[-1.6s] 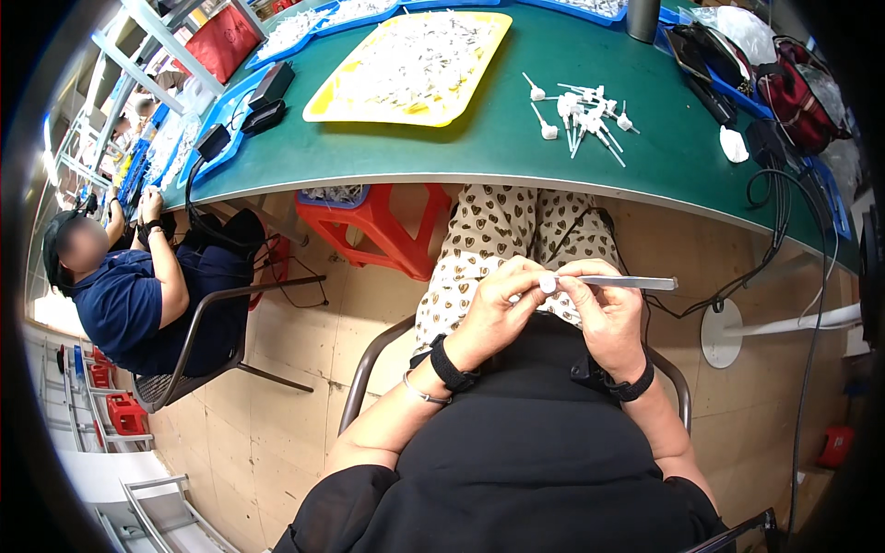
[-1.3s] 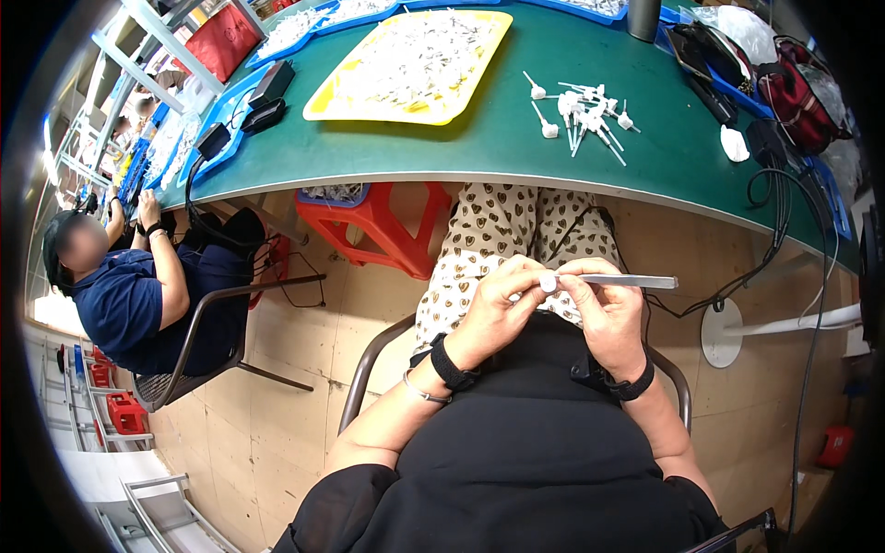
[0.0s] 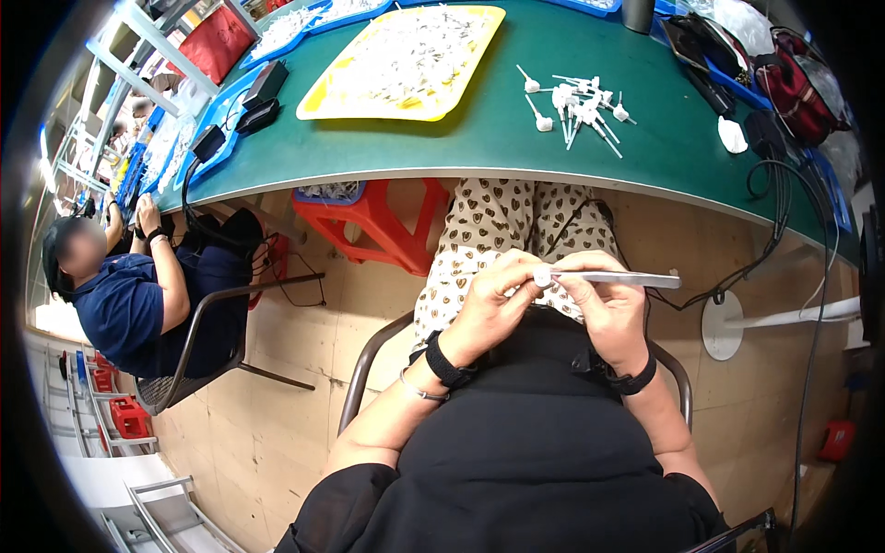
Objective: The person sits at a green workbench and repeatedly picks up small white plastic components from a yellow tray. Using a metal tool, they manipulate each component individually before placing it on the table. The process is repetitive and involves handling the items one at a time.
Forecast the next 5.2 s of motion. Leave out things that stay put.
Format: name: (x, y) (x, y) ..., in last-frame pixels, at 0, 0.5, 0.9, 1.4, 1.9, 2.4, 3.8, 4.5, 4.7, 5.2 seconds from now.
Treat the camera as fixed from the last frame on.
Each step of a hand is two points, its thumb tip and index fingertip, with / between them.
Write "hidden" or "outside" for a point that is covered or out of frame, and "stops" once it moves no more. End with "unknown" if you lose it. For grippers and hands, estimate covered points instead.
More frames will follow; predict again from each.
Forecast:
metal tweezers: (622, 278) (627, 258) (627, 255) (626, 255) (640, 259) (636, 264) (628, 278) (625, 272) stops
white plastic component with stem: (542, 276) (540, 276) (547, 276) (544, 274) (538, 170) (546, 263) (554, 275) (554, 272) (553, 274) (365, 11)
left hand: (544, 284)/(552, 274) (546, 281)/(556, 270) (531, 283)/(552, 265) (532, 276)/(548, 258) (522, 177)/(537, 159) (551, 275)/(559, 258) (547, 281)/(554, 266) (538, 275)/(549, 259) (535, 275)/(549, 259) (406, 46)/(389, 13)
right hand: (562, 277)/(562, 269) (585, 255)/(581, 243) (589, 251)/(582, 241) (591, 250)/(584, 242) (602, 252)/(598, 239) (594, 260)/(593, 247) (573, 271)/(574, 260) (573, 269)/(571, 261) (573, 269)/(572, 259) (579, 263)/(579, 251)

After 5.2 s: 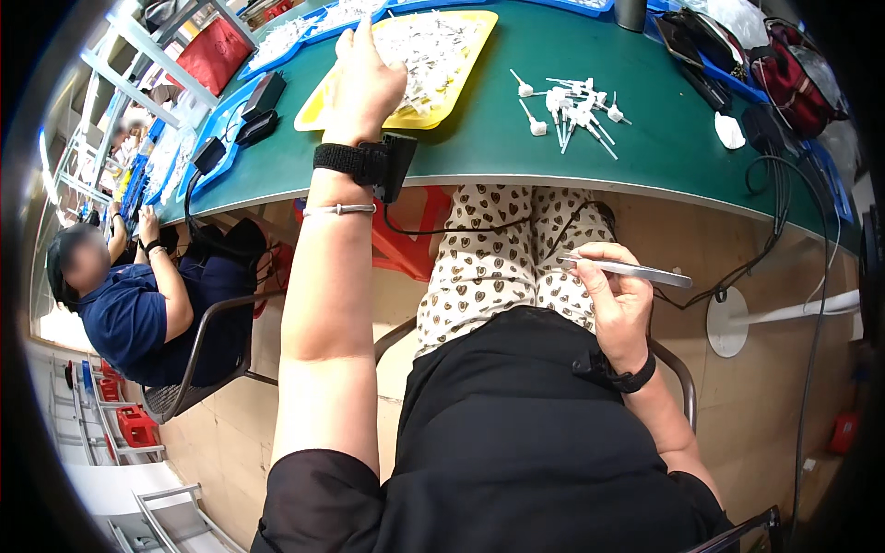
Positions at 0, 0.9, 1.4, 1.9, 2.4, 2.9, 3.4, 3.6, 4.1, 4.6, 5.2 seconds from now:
metal tweezers: (629, 270) (638, 272) (627, 284) stops
white plastic component with stem: (538, 129) (543, 249) (552, 276) stops
left hand: (407, 53)/(389, 20) (546, 261)/(552, 244) (554, 284)/(554, 272) stops
right hand: (580, 265)/(580, 254) (588, 271)/(589, 254) (569, 276)/(569, 266) stops

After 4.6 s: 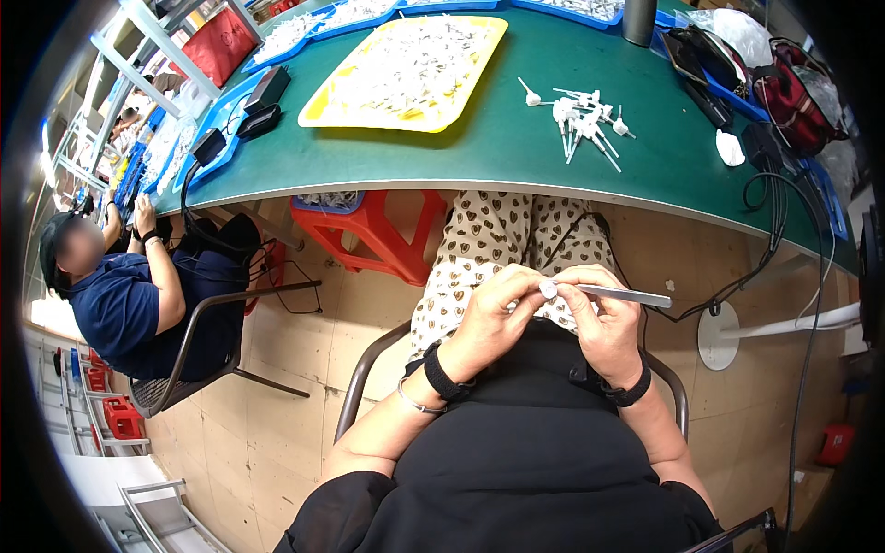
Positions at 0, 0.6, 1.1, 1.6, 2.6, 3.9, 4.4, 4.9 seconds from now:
metal tweezers: (618, 293) (619, 291) (623, 290) (622, 281) (620, 291) (620, 291) (635, 273) (635, 271)
white plastic component with stem: (548, 289) (549, 289) (550, 289) (552, 296) (548, 286) (547, 289) (524, 251) hidden
right hand: (561, 286)/(561, 280) (563, 285)/(561, 279) (565, 285)/(565, 283) (566, 289)/(563, 288) (562, 284)/(561, 278) (565, 290)/(563, 280) (591, 266)/(587, 249) (593, 264)/(589, 250)

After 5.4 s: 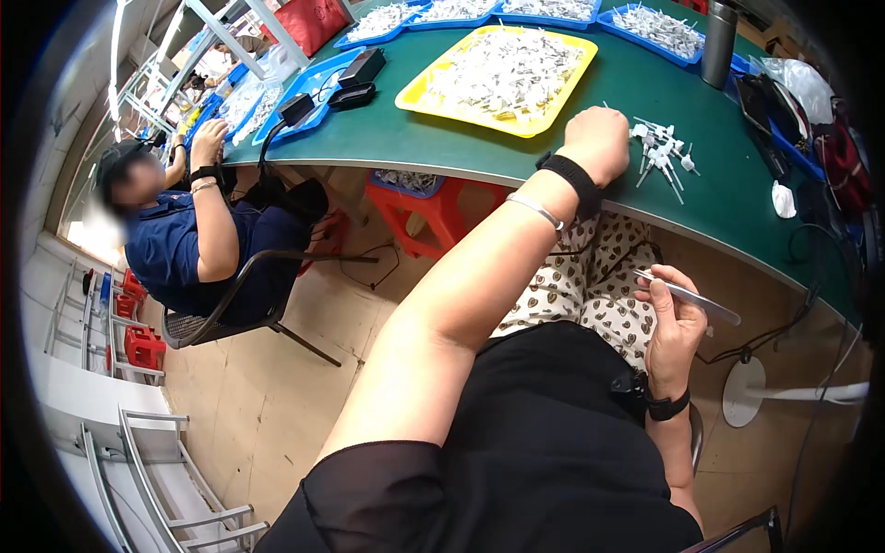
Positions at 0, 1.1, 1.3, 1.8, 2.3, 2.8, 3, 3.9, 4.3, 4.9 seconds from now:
metal tweezers: (689, 296) (672, 311) (673, 311) (675, 309) (667, 316) (673, 313) (670, 316) (680, 306) (674, 306) (670, 313)
left hand: (610, 141)/(608, 140) (600, 302)/(609, 289) (599, 304)/(609, 292) (600, 305)/(608, 292) (598, 307)/(608, 296) (598, 306)/(605, 294) (598, 307)/(607, 294) (612, 305)/(616, 291) (602, 306)/(612, 291) (597, 305)/(608, 291)
right hand: (656, 281)/(654, 266) (622, 296)/(622, 287) (623, 295)/(621, 289) (627, 294)/(624, 289) (620, 299)/(618, 297) (622, 298)/(622, 293) (618, 300)/(620, 295) (636, 296)/(634, 290) (629, 296)/(628, 288) (620, 301)/(619, 293)

